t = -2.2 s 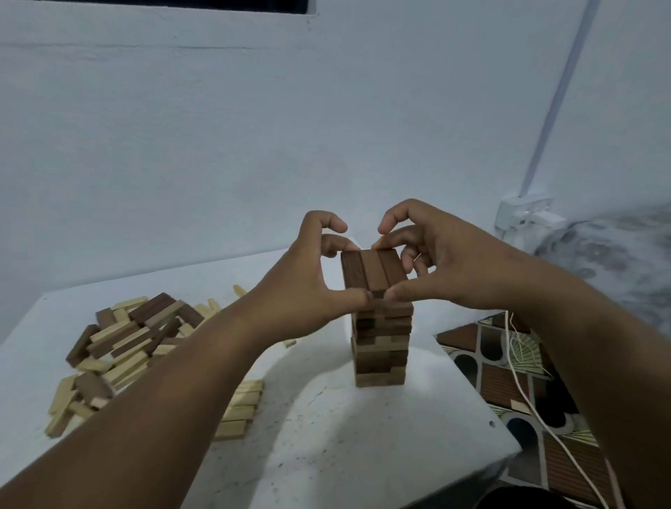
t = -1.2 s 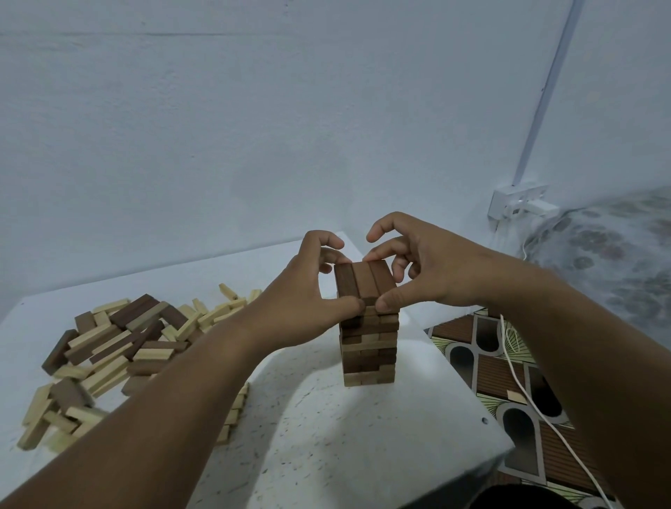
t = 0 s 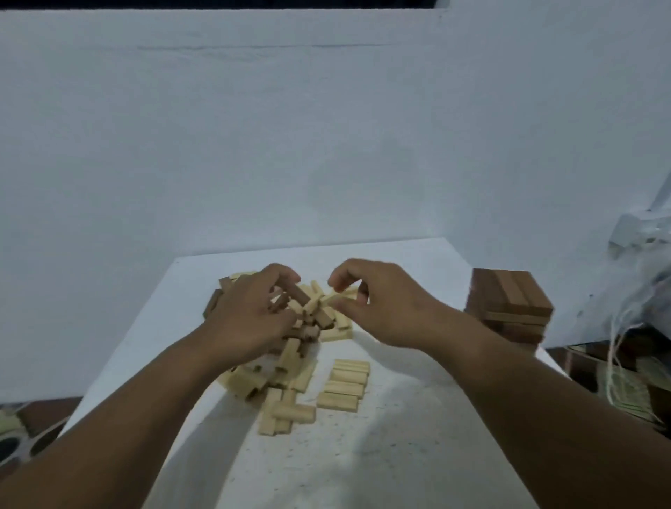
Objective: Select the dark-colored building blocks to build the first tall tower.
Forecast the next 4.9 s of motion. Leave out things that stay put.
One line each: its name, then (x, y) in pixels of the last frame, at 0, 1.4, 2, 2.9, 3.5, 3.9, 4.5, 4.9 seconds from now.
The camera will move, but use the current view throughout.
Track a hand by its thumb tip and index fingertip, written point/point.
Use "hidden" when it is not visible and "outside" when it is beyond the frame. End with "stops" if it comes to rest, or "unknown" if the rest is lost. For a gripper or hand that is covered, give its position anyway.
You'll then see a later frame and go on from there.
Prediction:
reddish-brown wooden block: hidden (227, 310) (286, 397) (342, 457) (353, 468) (349, 468) (347, 467) (351, 485)
medium brown wooden block: hidden (293, 314) (327, 388) (379, 459) (379, 459) (368, 463) (367, 460) (362, 461)
grayish tan wooden block: hidden hidden hidden (408, 437) (389, 437) (387, 454) (386, 453) (365, 440)
left hand: (299, 309)/(307, 284) (217, 311)/(230, 312) (277, 396)/(286, 383) (336, 459)/(346, 445) (345, 480)/(350, 452) (342, 478)/(346, 447) (330, 484)/(342, 438) (361, 506)/(347, 467)
right hand: (333, 299)/(330, 289) (300, 316)/(301, 320) (319, 385)/(344, 395) (397, 443)/(390, 403) (388, 439)/(390, 432) (375, 502)/(383, 454) (370, 504)/(379, 456) outside/(369, 451)

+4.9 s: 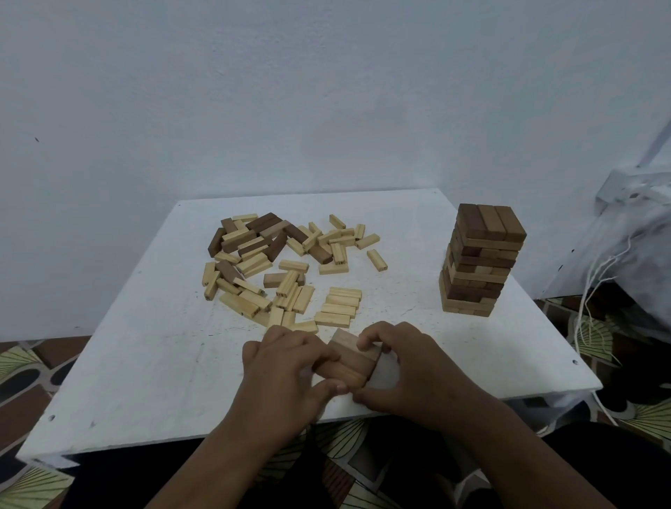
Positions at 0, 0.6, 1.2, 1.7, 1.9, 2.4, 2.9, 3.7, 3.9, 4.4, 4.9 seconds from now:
reddish-brown wooden block: (342, 375) (351, 382) (357, 348) (450, 223) (484, 208) (496, 216) (491, 222) (496, 219) stops
medium brown wooden block: (351, 359) (354, 364) (355, 330) (448, 205) (483, 192) (496, 203) (490, 210) stops
grayish tan wooden block: (354, 343) (349, 347) (352, 316) (442, 190) (477, 179) (495, 193) (490, 199) stops
left hand: (349, 389)/(338, 363) (330, 399)/(337, 365) (343, 365)/(305, 313) (429, 237)/(382, 193) (472, 210)/(430, 170) (487, 213)/(455, 177) (482, 218)/(451, 181) (458, 226)/(433, 177) (418, 237)/(404, 190) (278, 257)/(272, 228) (284, 238)/(277, 216)
right hand: (353, 398)/(357, 350) (365, 400)/(362, 352) (380, 360)/(388, 309) (480, 234)/(507, 185) (512, 221)/(541, 180) (526, 226)/(561, 195) (517, 232)/(553, 199) (528, 221)/(568, 188) (478, 229)/(498, 198) (323, 266)/(325, 255) (318, 247)/(323, 242)

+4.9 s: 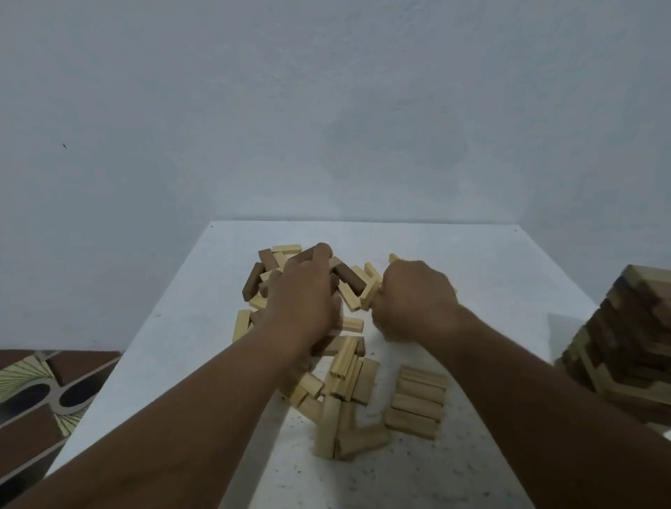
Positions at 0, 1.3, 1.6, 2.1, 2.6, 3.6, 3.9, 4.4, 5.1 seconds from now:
dark reddish wooden block: hidden (342, 390) outside outside outside outside outside (507, 463) outside
dark chocolate wooden block: (349, 277) (400, 345) outside outside outside outside outside (553, 476) outside
warm brown wooden block: hidden (446, 334) (495, 493) (515, 491) outside outside outside (593, 485) outside
left hand: (339, 288)/(332, 258) (334, 396)/(339, 357) outside/(424, 479) outside/(429, 504) outside outside outside/(461, 503) outside/(522, 442) outside
right hand: (382, 302)/(391, 299) (388, 360)/(411, 343) outside/(477, 487) outside/(506, 482) outside outside/(468, 502) outside outside/(598, 468) outside

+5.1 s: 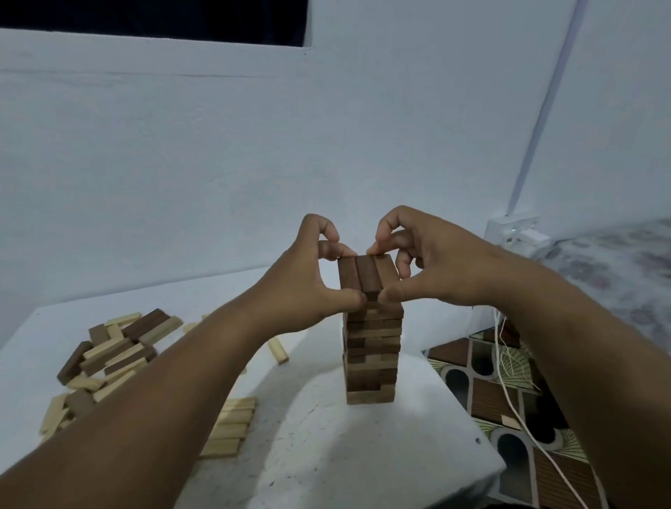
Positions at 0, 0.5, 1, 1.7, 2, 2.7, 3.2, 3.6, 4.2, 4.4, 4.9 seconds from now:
dark reddish wooden block: (349, 275) (354, 288) stops
dark chocolate wooden block: (368, 274) (372, 287) stops
warm brown wooden block: (387, 273) (389, 287) stops
light brown wooden block: (81, 404) (81, 404) (81, 404) (81, 405) (81, 406) (108, 407) (115, 384) (162, 416) (203, 490) (205, 499) (216, 508)
dark brown wooden block: (132, 360) (132, 360) (132, 360) (132, 360) (132, 360) (121, 363) (151, 338) (194, 429) outside stops
tan brown wooden block: (146, 407) (146, 407) (146, 407) (146, 407) (136, 406) (153, 351) (187, 330) (242, 420) (295, 456) (281, 469) (255, 501)
left hand: (363, 295)/(339, 243) (364, 305)/(347, 253) (368, 308)/(350, 244) (68, 372)/(72, 345) (39, 407)/(77, 388) (71, 407)/(104, 394) (69, 396)/(85, 384) (154, 421)/(138, 437) outside outside outside/(217, 504)
right hand: (380, 301)/(377, 246) (383, 313)/(380, 257) (383, 315)/(376, 254) (141, 345)/(136, 333) (130, 414)/(144, 412) (150, 359)/(128, 355) (177, 346)/(179, 339) (210, 450)/(227, 432) (295, 492)/(283, 455) (282, 473)/(267, 454) outside/(241, 507)

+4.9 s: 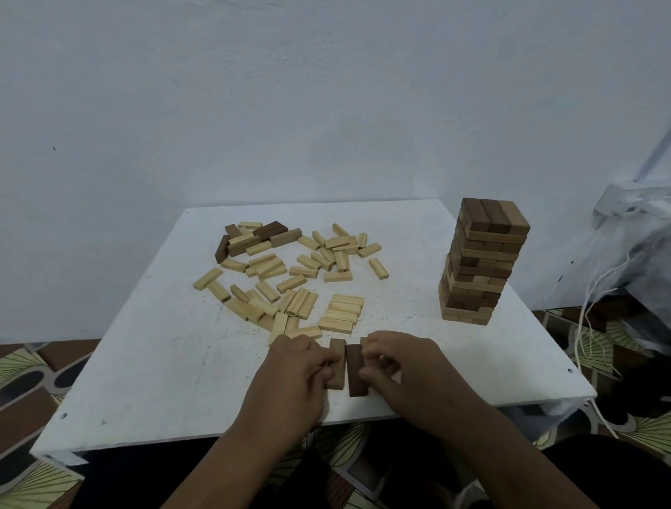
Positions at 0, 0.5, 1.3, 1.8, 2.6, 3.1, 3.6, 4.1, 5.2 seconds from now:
light brown wooden block: (335, 363) (338, 364) (337, 363) (337, 361) (337, 363) (337, 365) (342, 372) (344, 376) (368, 323)
dark brown wooden block: (356, 369) (354, 362) (355, 362) (354, 361) (354, 361) (353, 359) (352, 358) (353, 361) (366, 304)
tan brown wooden block: (373, 360) (371, 360) (372, 359) (372, 358) (371, 358) (370, 360) (363, 347) (358, 347) (364, 290)
left hand: (328, 367)/(344, 355) (333, 371)/(344, 360) (322, 369)/(336, 364) (322, 372)/(338, 358) (321, 371)/(338, 359) (323, 372)/(333, 365) (341, 380)/(340, 358) (346, 387)/(338, 366) (344, 340)/(302, 301)
right hand: (358, 371)/(362, 361) (358, 384)/(354, 355) (360, 382)/(356, 357) (358, 382)/(355, 358) (357, 381)/(354, 358) (347, 396)/(350, 350) (346, 392)/(353, 343) (357, 396)/(362, 349) (393, 333)/(408, 292)

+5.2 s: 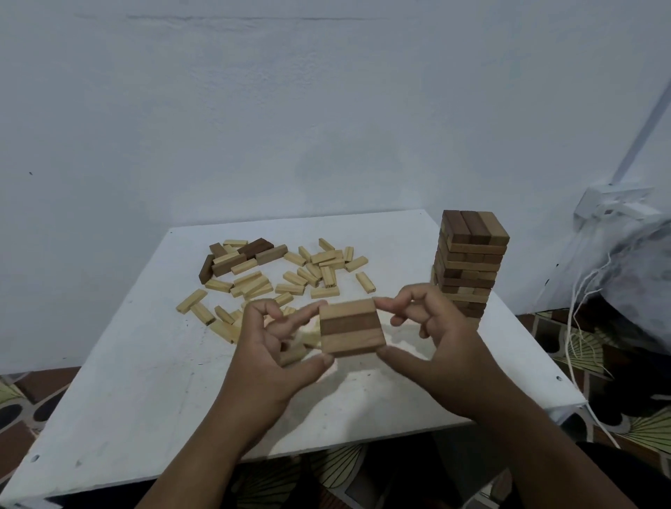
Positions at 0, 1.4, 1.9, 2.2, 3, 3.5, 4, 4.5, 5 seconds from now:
light brown wooden block: (352, 342) (481, 220) (478, 224) (479, 225) (478, 225) (478, 225) (478, 225) hidden hidden
dark brown wooden block: (349, 323) (478, 209) (474, 212) (475, 213) (475, 214) (475, 214) (475, 214) hidden hidden
tan brown wooden block: (347, 309) (475, 200) (471, 203) (472, 204) (472, 205) (472, 205) (472, 205) hidden hidden
deep brown wooden block: (206, 269) (206, 269) (206, 269) (206, 269) (206, 269) (206, 269) (207, 265) (208, 262) (155, 270)
gray-brown wooden block: (270, 254) (270, 254) (270, 254) (270, 254) (270, 254) (270, 254) (270, 254) (266, 256) (225, 270)
left hand: (328, 362)/(285, 323) (468, 216)/(431, 193) (462, 217)/(432, 194) (464, 217)/(432, 192) (453, 231)/(427, 192) (366, 271)/(358, 229) (211, 283)/(212, 266) (209, 260)/(197, 249) (157, 273)/(153, 263)
right hand: (378, 351)/(391, 309) (504, 232)/(534, 210) (501, 233)/(532, 211) (500, 235)/(531, 211) (503, 235)/(537, 210) (397, 262)/(412, 236) (274, 277)/(268, 263) (272, 255)/(263, 260) (225, 269)/(214, 271)

